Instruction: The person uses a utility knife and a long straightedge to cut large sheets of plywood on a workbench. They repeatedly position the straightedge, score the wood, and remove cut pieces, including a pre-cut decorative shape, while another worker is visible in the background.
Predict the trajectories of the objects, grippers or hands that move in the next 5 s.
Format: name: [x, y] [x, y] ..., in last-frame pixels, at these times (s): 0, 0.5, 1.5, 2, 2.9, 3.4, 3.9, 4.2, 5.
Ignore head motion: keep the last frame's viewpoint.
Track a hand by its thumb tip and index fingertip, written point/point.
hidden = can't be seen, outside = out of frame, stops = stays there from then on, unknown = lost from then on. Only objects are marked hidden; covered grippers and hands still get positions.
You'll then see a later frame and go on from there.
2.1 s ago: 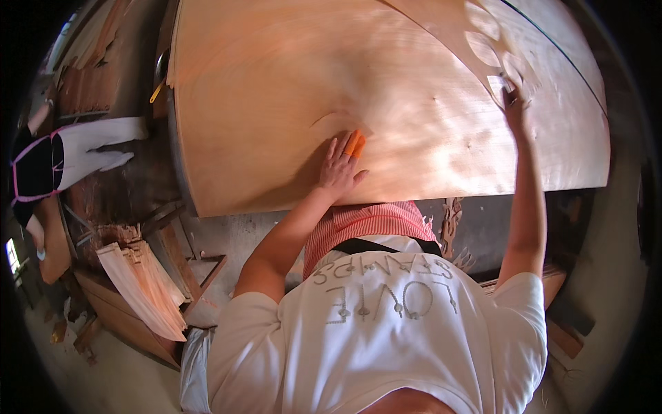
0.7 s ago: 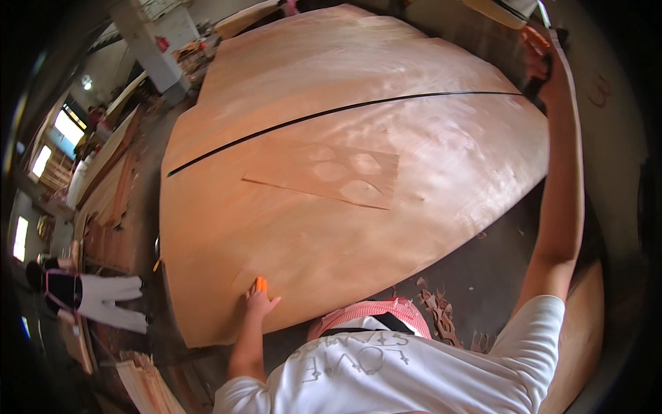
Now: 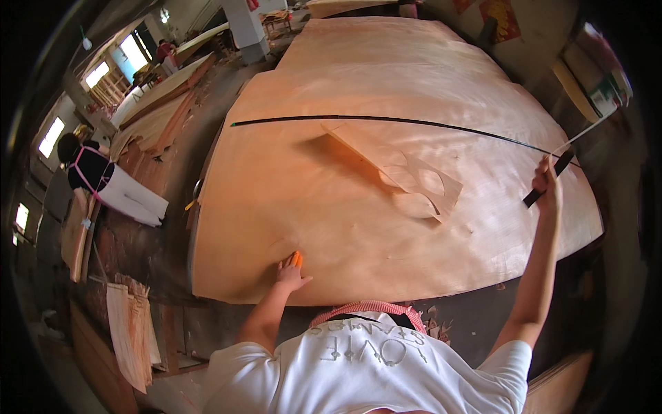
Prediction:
black utility knife: [548, 179] [543, 215] [583, 196] [582, 181] hidden hidden [568, 162] [513, 174] [312, 236]
white paper tape strip: [588, 128] [594, 136] [579, 187] [571, 172] hidden hidden hidden hidden [315, 246]
right hand: [549, 159]/[543, 158] [545, 197]/[538, 193] [598, 172]/[594, 161] [601, 163]/[600, 168] unknown

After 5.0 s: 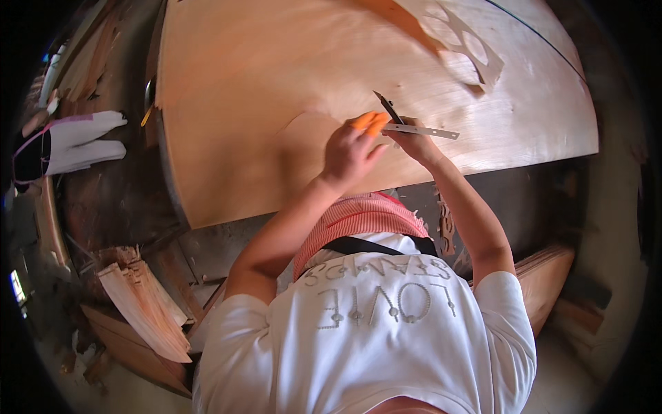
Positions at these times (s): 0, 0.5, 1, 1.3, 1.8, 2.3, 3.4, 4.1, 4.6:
black utility knife: [391, 112] [337, 185] [259, 202] [258, 197] [261, 192] [270, 189] [353, 124] [340, 122] [336, 111]
white paper tape strip: [419, 130] [288, 149] [156, 238] [165, 237] [171, 238] [173, 231] hidden hidden hidden
left hand: [383, 144]/[384, 119] [298, 179]/[298, 175] [148, 245]/[150, 241] [159, 238]/[160, 236] [167, 236]/[172, 235] [163, 239]/[168, 243] [326, 153]/[323, 129] [318, 149]/[318, 128] [321, 143]/[319, 121]
right hand: [388, 130]/[388, 131] [324, 193]/[326, 200] [249, 201]/[250, 204] [248, 194]/[249, 196] [251, 187]/[253, 188] [263, 187]/[264, 189] [344, 134]/[341, 130] [339, 132]/[343, 128] [332, 123]/[337, 122]

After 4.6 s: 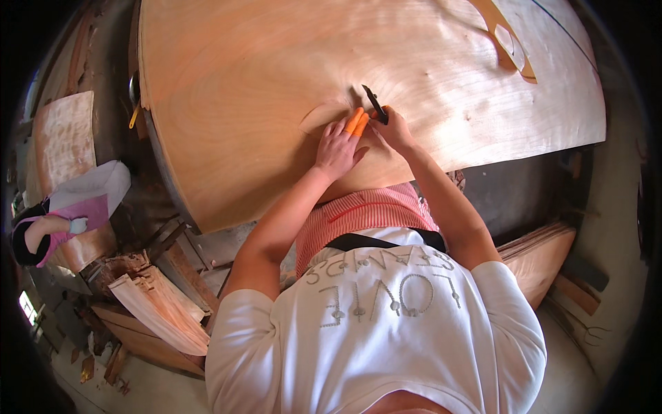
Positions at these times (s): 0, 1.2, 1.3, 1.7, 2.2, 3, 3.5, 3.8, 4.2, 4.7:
black utility knife: [376, 107] [322, 111] [320, 112] [343, 123] [359, 144] [327, 142] [405, 118] [426, 165] [501, 140] [524, 54]
veneer scrap with leaf-shaped cutouts: [504, 36] [504, 36] [504, 36] [504, 36] [504, 36] [504, 36] [504, 36] [504, 36] [504, 36] outside
large patched veneer sheet: [362, 88] [362, 88] [362, 88] [362, 88] [362, 88] [362, 88] [347, 76] [351, 77] [367, 70] [367, 70]
left hand: [365, 147]/[363, 122] [314, 148]/[307, 131] [309, 143]/[305, 128] [308, 142]/[307, 125] [338, 182]/[334, 156] [304, 186]/[301, 157] [244, 147]/[214, 131] [278, 203]/[251, 181] [286, 184]/[262, 156] [269, 42]/[237, 27]
right hand: [372, 122]/[377, 118] [318, 126]/[324, 130] [318, 127]/[323, 131] [344, 138]/[346, 144] [359, 156]/[363, 159] [325, 153]/[328, 158] [422, 133]/[415, 109] [438, 172]/[434, 149] [496, 126]/[495, 115] [525, 41]/[523, 34]

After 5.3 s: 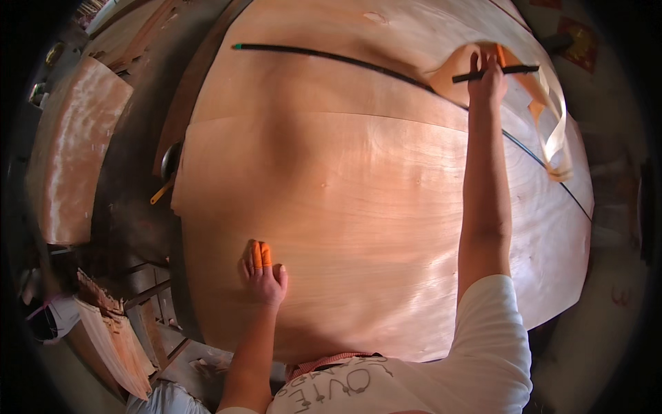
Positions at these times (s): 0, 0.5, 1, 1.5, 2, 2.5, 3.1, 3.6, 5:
black utility knife: [494, 72] [437, 87] [475, 94] [470, 126] [430, 256] [322, 392] [258, 409] [153, 187] [159, 329]
long black rod with green tip: [429, 89] [429, 89] [429, 89] [439, 114] [397, 212] [397, 212] [397, 212] [161, 216] [128, 297]
veneer scrap with leaf-shaped cutouts: [502, 88] [415, 55] [368, 79] [370, 72] stops
large patched veneer sheet: [367, 233] [367, 233] [367, 233] [367, 233] [367, 233] [367, 233] [367, 233] [367, 233] [197, 381]
left hand: [282, 268]/[264, 247] [284, 261]/[267, 240] [285, 249]/[270, 231] [291, 251]/[276, 230] [269, 282]/[251, 262] [194, 336]/[178, 323] [159, 332]/[147, 318] [137, 222]/[139, 215] [120, 303]/[130, 290]
right hand: [495, 58]/[497, 51] [425, 78]/[422, 73] [463, 93]/[465, 94] [471, 130]/[470, 122] [436, 261]/[435, 247] [323, 395]/[323, 389] [255, 409]/[255, 404] [155, 196]/[155, 173] [147, 320]/[157, 317]

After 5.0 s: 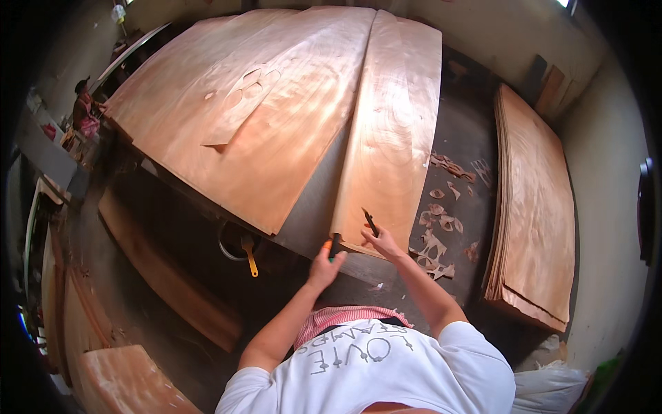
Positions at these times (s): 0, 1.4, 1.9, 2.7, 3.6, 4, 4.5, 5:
black utility knife: [371, 224] hidden [584, 283] [591, 310] [584, 288] [574, 294] [570, 299] [564, 293]
long black rod with green tip: [336, 242] [542, 316] [578, 302] [586, 326] [582, 302] [572, 305] [567, 310] [563, 303]
large patched veneer sheet: [391, 135] [540, 213] [563, 215] [590, 261] [571, 249] [558, 258] [553, 260] [548, 270]
left hand: [340, 256]/[331, 248] [479, 285]/[470, 282] [518, 255]/[511, 265] [558, 295]/[558, 297] [554, 279]/[554, 280] [541, 284]/[540, 285] [536, 288]/[535, 290] [541, 287]/[540, 289]
right hand: [361, 231]/[361, 230] [549, 296]/[546, 297] [579, 284]/[578, 283] [590, 311]/[588, 311] [583, 288]/[583, 288] [572, 295]/[574, 294] [568, 301]/[570, 299] [563, 294]/[565, 293]

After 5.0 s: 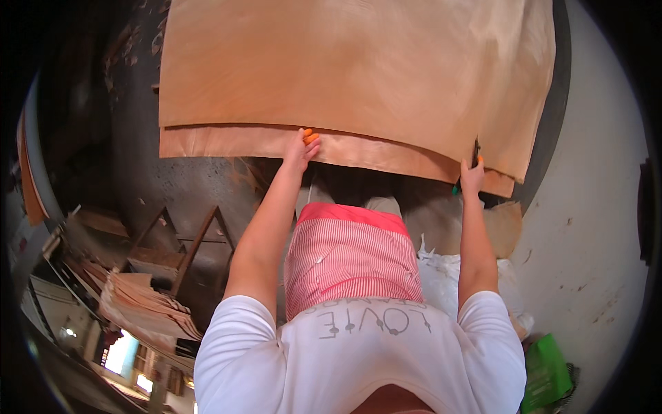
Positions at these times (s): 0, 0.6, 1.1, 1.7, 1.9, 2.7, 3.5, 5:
long black rod with green tip: [457, 187] [489, 184] [536, 210] [524, 3] [458, 26] hidden hidden hidden
large patched veneer sheet: [357, 62] [422, 46] [450, 24] outside stops
left hand: [297, 128]/[306, 131] [343, 116]/[341, 116] [341, 129]/[344, 135] [252, 228]/[253, 220] [192, 249]/[194, 245] [121, 282]/[122, 276] [47, 230]/[49, 231] [36, 229]/[37, 226]
right hand: [464, 160]/[479, 157] [485, 185]/[484, 190] [504, 270]/[502, 276] [406, 306]/[413, 303] [347, 319]/[357, 313] [135, 305]/[139, 308] [21, 192]/[25, 193] unknown

